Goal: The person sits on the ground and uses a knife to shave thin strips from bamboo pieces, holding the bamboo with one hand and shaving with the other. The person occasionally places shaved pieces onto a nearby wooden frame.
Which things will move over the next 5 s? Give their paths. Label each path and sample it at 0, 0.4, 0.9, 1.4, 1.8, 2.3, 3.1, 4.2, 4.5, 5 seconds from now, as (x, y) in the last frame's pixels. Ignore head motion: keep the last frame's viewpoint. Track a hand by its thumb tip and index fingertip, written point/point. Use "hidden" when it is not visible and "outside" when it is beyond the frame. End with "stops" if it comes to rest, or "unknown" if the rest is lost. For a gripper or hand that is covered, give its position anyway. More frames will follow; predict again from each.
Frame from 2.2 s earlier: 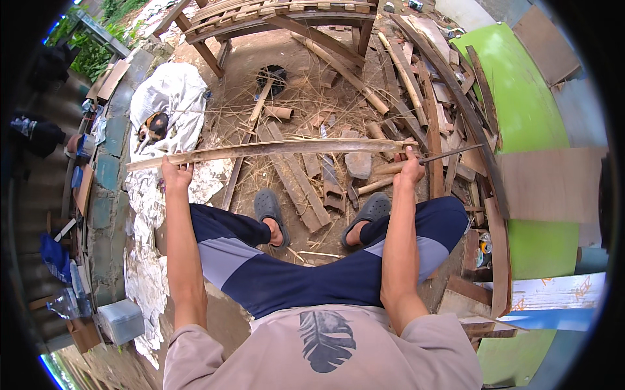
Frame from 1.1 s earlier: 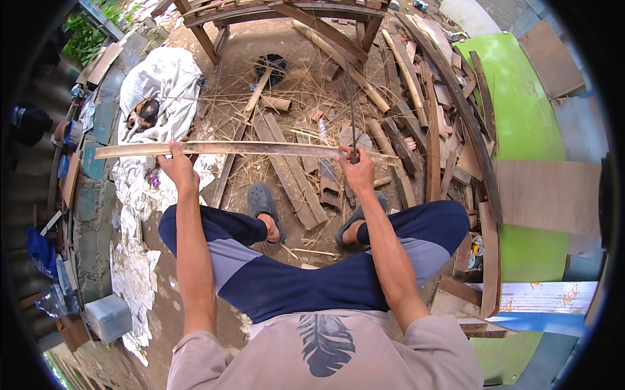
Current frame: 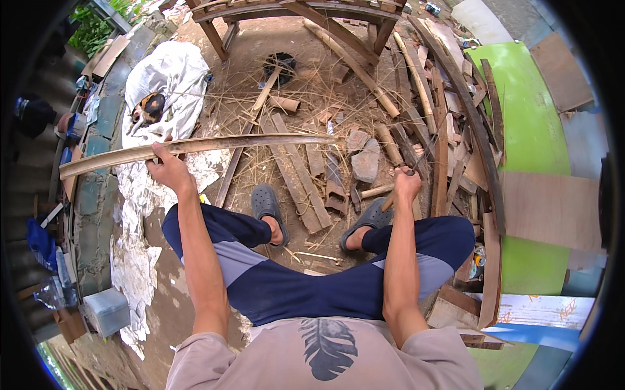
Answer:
pale shaved bamboo slat: (205, 143) (208, 154) (210, 142) (151, 98) (113, 33) outside outside outside outside outside
long dark machete: (420, 159) (379, 141) (315, 130) (224, 44) outside outside outside outside outside outside
left hand: (155, 144)/(155, 144) (148, 152)/(163, 144) (151, 149)/(172, 132) (84, 151)/(108, 120) (58, 85)/(81, 64) (103, 14)/(110, 21) outside outside stops
right hand: (399, 169)/(403, 172) (362, 173)/(367, 177) (323, 168)/(335, 173) (265, 73)/(289, 37) outside outside outside outside stops

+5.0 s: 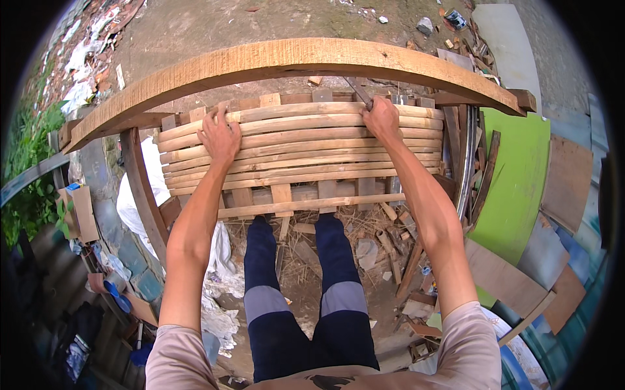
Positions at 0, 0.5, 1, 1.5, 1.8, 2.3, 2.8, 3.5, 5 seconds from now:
pale shaved bamboo slat: (300, 109) (303, 111) (306, 110) (309, 111) (310, 111) (308, 114) (308, 109) (312, 108) (277, 115)
long dark machete: (361, 94) (352, 94) (344, 101) (342, 102) (342, 102) (341, 102) (350, 101) (355, 95) (305, 170)
left hand: (235, 122)/(225, 108) (280, 121)/(264, 101) (284, 127)/(267, 105) (284, 128)/(268, 107) (282, 129)/(267, 108) (278, 127)/(265, 106) (274, 116)/(266, 100) (272, 119)/(255, 100) (267, 213)/(249, 197)
right hand: (365, 110)/(371, 105) (359, 115)/(368, 109) (356, 126)/(367, 117) (355, 127)/(365, 118) (355, 127)/(365, 119) (354, 127)/(365, 122) (367, 129)/(375, 123) (368, 123)/(377, 119) (325, 203)/(336, 197)

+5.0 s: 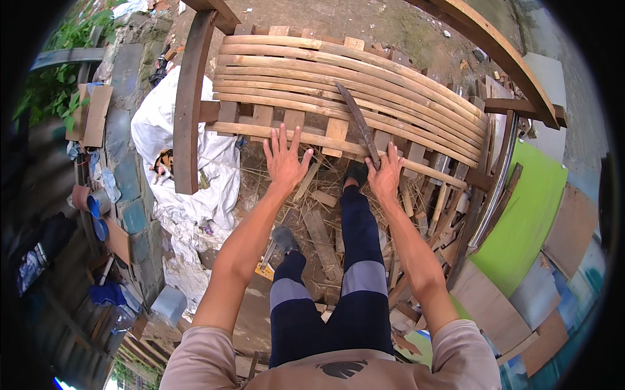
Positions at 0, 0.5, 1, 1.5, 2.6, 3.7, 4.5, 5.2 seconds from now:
long dark machete: (359, 122) (369, 113) (368, 113) (367, 113) (364, 277) (352, 256) (362, 267) (386, 276)
rough dark split bamboo strip: (295, 200) (295, 200) (295, 200) (295, 200) (295, 200) (288, 207) (261, 235) (307, 252)
left hand: (309, 151)/(297, 128) (305, 149)/(305, 123) (303, 148)/(305, 123) (304, 149)/(304, 123) (334, 284)/(326, 279) (284, 222)/(279, 214) (262, 239)/(255, 237) (301, 271)/(294, 267)
right hand: (370, 160)/(381, 158) (374, 150)/(387, 145) unknown

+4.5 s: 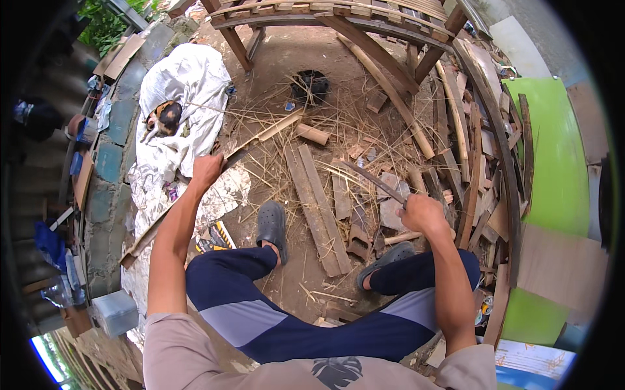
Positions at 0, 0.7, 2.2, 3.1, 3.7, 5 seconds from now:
long dark machete: (376, 182) (412, 109) (492, 180) (483, 204) (497, 192) (517, 199)
rough dark split bamboo strip: (227, 161) (278, 137) (463, 206) (453, 227) (459, 208) (482, 217)
hand saw with wooden handle: (358, 216) (358, 216) (358, 216) (356, 211) (351, 144) (420, 212)
left hand: (225, 161)/(217, 159) (260, 147)/(251, 146) (291, 100)/(284, 93) (356, 250)/(357, 244) (357, 146)/(352, 152) (425, 251)/(425, 233)
right hand: (399, 216)/(412, 214) (406, 171)/(419, 176) (478, 226)/(488, 222) (470, 246)/(479, 243) (476, 235)/(485, 234) (493, 240)/(500, 241)

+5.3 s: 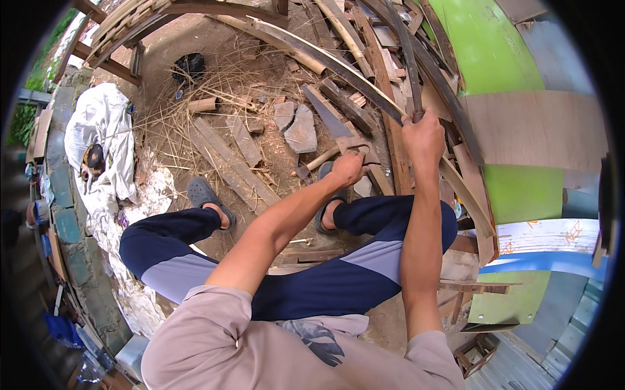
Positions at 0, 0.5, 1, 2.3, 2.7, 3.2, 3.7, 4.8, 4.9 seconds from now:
long dark machete: (410, 63) (385, 73) (370, 78) (394, 74) (363, 74) (306, 76) (250, 88) (256, 110) (262, 129)
rough dark split bamboo strip: (389, 106) (370, 114) (357, 119) (372, 110) (343, 112) (305, 123) (220, 131) (95, 219) (93, 219)
hand saw with wooden handle: (335, 127) (339, 139) (339, 139) (339, 139) (339, 139) (339, 139) hidden hidden hidden
hammer with pale wooden handle: (318, 162) (320, 161) (321, 161) (342, 151) (338, 155) stops
left hand: (369, 168)/(362, 155) (304, 174)/(293, 170) (311, 170)/(296, 168) (337, 138)/(344, 128) (259, 158)/(240, 149) (239, 172)/(237, 169) (116, 157)/(138, 150) (59, 239)/(78, 228) (59, 239)/(78, 228)
right hand: (406, 119)/(419, 117) (394, 126)/(403, 123) (382, 129)/(391, 121) (397, 123)/(407, 118) (376, 124)/(385, 118) (334, 124)/(342, 117) (270, 130)/(279, 122) (268, 151)/(285, 160) (265, 160)/(282, 168)

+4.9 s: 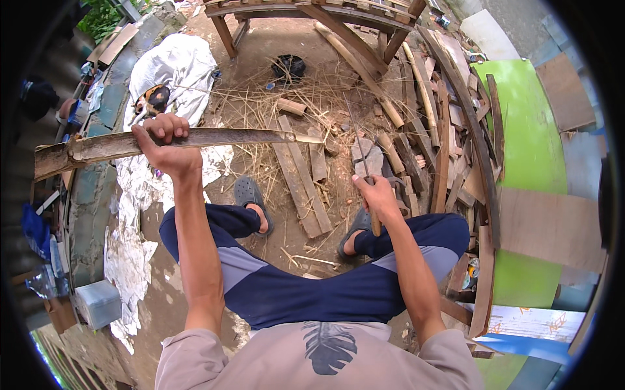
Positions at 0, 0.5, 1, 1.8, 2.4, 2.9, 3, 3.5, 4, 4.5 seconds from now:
long dark machete: (361, 151) (299, 162) (313, 157) (335, 148) (339, 147) (340, 154) (333, 164) (253, 160) (263, 160) (252, 162)
rough dark split bamboo strip: (186, 138) (182, 152) (177, 163) (200, 123) (190, 132) (182, 163) (180, 163) (182, 167) (191, 167) (181, 165)
left hand: (130, 130)/(160, 136) (141, 161)/(177, 137) (139, 162)/(170, 154) (186, 110)/(211, 114) (145, 132)/(175, 126) (158, 164)/(188, 157) (158, 163)/(188, 157) (166, 162)/(186, 161) (174, 160)/(190, 159) (163, 165)/(178, 165)
right hand: (354, 177)/(362, 190) (312, 198)/(321, 201) unknown

